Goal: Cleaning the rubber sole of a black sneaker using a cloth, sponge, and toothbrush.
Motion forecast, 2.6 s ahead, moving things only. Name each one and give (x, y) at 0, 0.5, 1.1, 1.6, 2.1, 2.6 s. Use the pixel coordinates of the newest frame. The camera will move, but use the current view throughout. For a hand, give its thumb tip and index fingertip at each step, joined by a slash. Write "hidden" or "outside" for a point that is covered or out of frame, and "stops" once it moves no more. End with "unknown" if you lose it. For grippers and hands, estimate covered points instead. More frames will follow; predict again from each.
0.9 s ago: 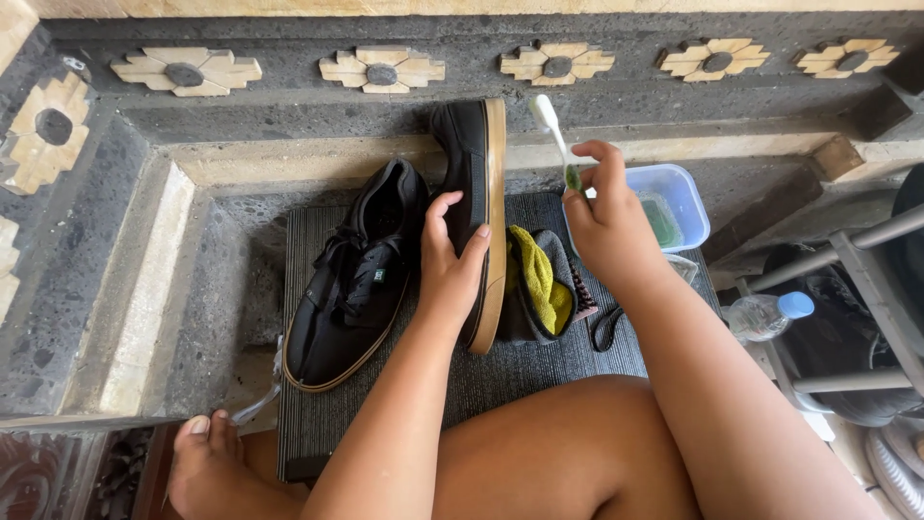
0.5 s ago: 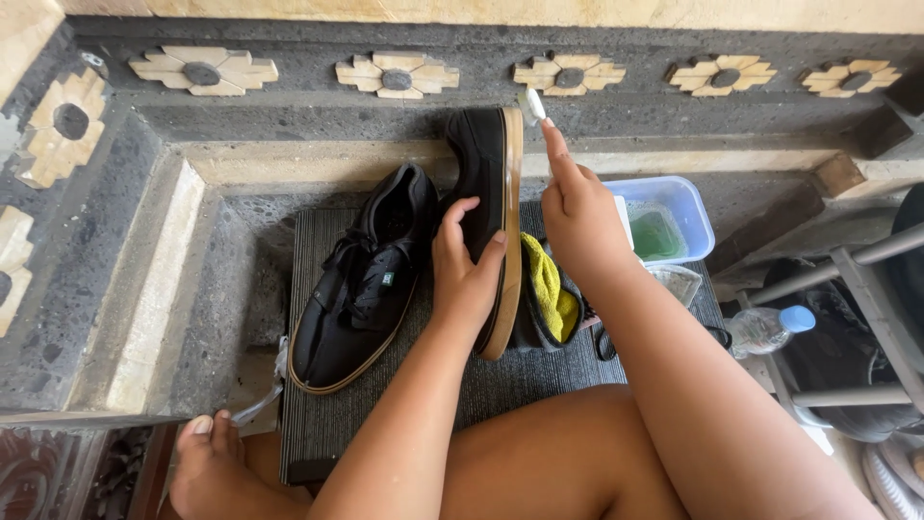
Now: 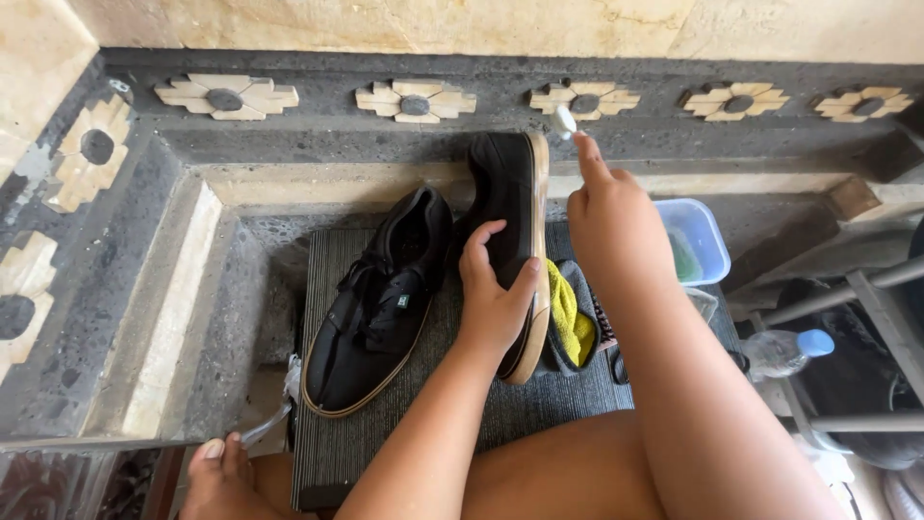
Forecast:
white and green toothbrush: (585, 152) (576, 162) (577, 166) (562, 165) (566, 163) (612, 168)
right hand: (586, 192)/(578, 138) (583, 192)/(569, 146) (588, 196)/(575, 154) (570, 196)/(560, 151) (574, 193)/(564, 151) (621, 196)/(608, 156)

